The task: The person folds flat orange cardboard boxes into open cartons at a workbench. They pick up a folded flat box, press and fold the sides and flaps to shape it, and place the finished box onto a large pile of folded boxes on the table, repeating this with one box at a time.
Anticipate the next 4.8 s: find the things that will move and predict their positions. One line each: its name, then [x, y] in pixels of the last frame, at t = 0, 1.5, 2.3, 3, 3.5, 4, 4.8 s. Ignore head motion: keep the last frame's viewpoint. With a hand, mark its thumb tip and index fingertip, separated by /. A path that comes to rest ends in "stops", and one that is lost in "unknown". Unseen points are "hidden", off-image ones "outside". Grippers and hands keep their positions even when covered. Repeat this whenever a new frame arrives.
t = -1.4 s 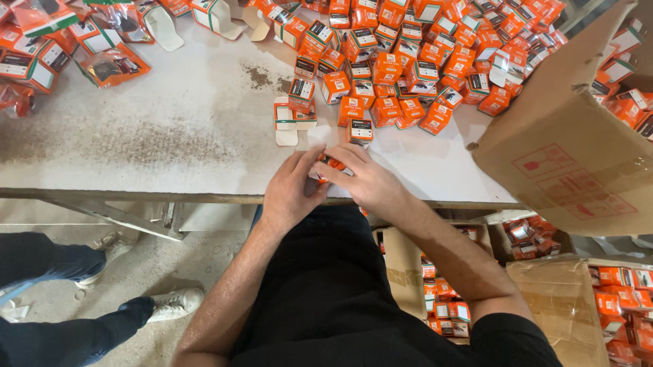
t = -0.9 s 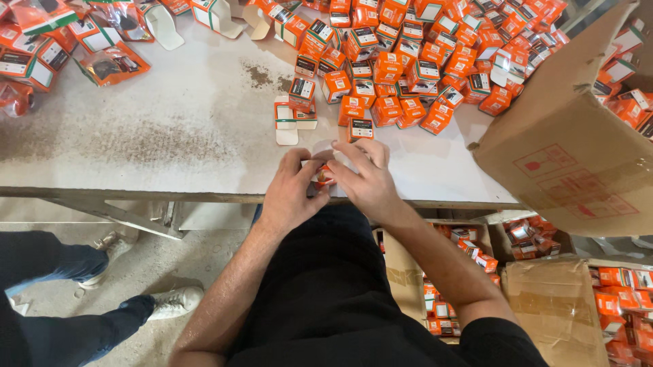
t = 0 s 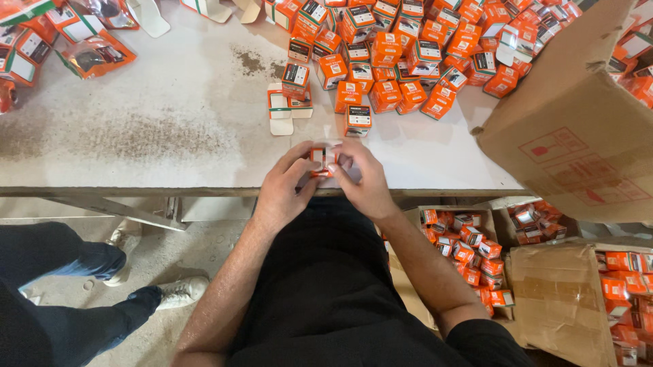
small orange carton: [323, 160] [341, 113] stops
small orange carton: [145, 12] [145, 12] outside [265, 119] [311, 154] [314, 156] [313, 146]
orange and clear plastic packet: [98, 56] [261, 140] [292, 146] [323, 152] [346, 156] [368, 160] [313, 148]
left hand: [317, 182]/[316, 166] [246, 147]/[249, 126] [186, 4]/outside [267, 124]/[262, 111] [320, 176]/[301, 160] [321, 180]/[313, 133] [317, 172]/[300, 146]
right hand: [331, 167]/[336, 144] [286, 173]/[282, 137] [288, 167]/[273, 155] [302, 158]/[318, 130] [325, 146]/[330, 136] [363, 169]/[371, 155] [317, 168]/[320, 150]

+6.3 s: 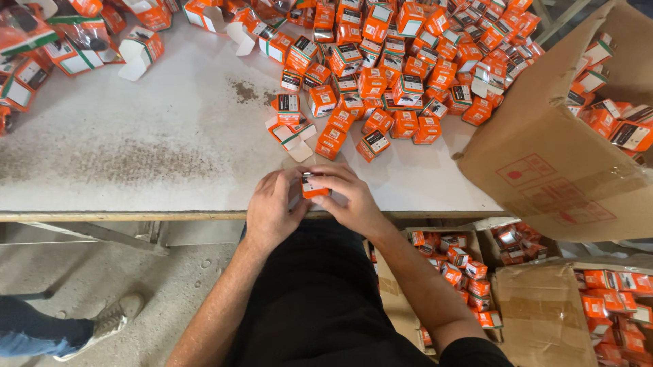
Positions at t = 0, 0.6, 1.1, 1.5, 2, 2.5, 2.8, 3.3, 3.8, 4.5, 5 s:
small orange carton: [315, 186] [312, 186] [328, 159] [348, 158] stops
small orange carton: [140, 51] [140, 51] [150, 46] [171, 61] [171, 61] [181, 65] [185, 81] [192, 108] [289, 189] [308, 185] [308, 186]
orange and clear plastic packet: [82, 32] [82, 32] [82, 32] [162, 78] [250, 129] hidden hidden hidden hidden hidden hidden
left hand: [308, 200]/[297, 174] [311, 204]/[310, 196] [173, 57]/[153, 28] [117, 26]/outside [234, 119]/[234, 104] [179, 77]/[183, 37] [185, 71]/[200, 58] [190, 93]/[187, 77] [272, 176]/[272, 170] [296, 181]/[287, 188] [313, 211]/[293, 187]
right hand: [319, 198]/[312, 181] [323, 203]/[313, 186] [337, 174]/[341, 153] [310, 199]/[303, 187] [287, 193]/[293, 158] [269, 202]/[269, 186] [289, 205]/[273, 193] [282, 205]/[270, 194] [284, 205]/[291, 171] [313, 189]/[313, 181] [321, 179]/[322, 172]

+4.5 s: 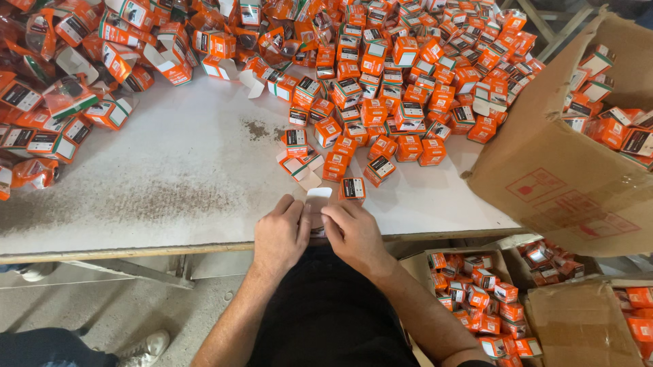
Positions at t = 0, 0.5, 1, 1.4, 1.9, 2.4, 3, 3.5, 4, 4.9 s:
small orange carton: [352, 190] [352, 190] [352, 190] [352, 190] [352, 190] [352, 190] [352, 190] [352, 190] [352, 190] [369, 166]
small orange carton: [317, 212] [318, 213] [317, 208] [315, 209] [321, 210] [321, 202] [322, 206] [324, 213] [322, 213] [346, 182]
small orange carton: [379, 170] [379, 170] [379, 170] [379, 170] [379, 170] [379, 170] [379, 170] [379, 170] [379, 170] [399, 165]
orange and clear plastic packet: hidden hidden [349, 214] [318, 215] [325, 217] hidden hidden hidden hidden hidden
left hand: [308, 209]/[300, 216] [326, 237]/[305, 215] [323, 231]/[315, 189] [325, 233]/[319, 193] [328, 231]/[319, 208] [323, 232]/[319, 208] [323, 232]/[318, 213] [322, 231]/[306, 212] [324, 233]/[311, 212] [302, 201]/[298, 170]
right hand: [324, 216]/[324, 208] [333, 206]/[333, 198] [350, 223]/[363, 205] [322, 211]/[319, 199] [335, 211]/[329, 206] [328, 223]/[327, 207] [330, 219]/[324, 208] [330, 225]/[324, 210] [329, 222]/[324, 214] [350, 202]/[348, 186]

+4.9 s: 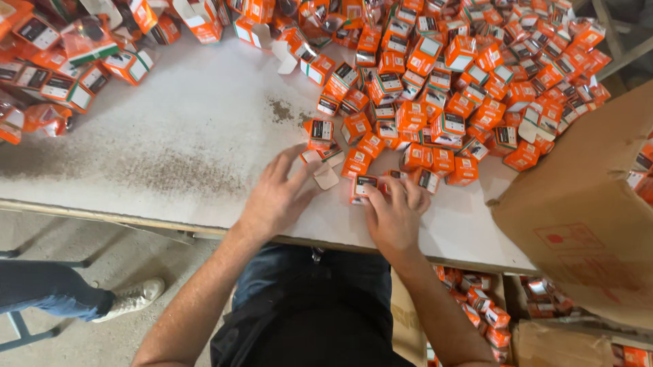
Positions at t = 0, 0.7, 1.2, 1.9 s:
small orange carton: [425, 180] [437, 189] stops
orange and clear plastic packet: [314, 29] [314, 29] [319, 67] [324, 130]
left hand: [315, 193]/[317, 162] [253, 151]/[249, 131] [326, 70]/[312, 53] [334, 143]/[318, 134]
right hand: [363, 203]/[366, 187] [389, 235]/[395, 224] [378, 262]/[381, 257] [343, 232]/[367, 208]

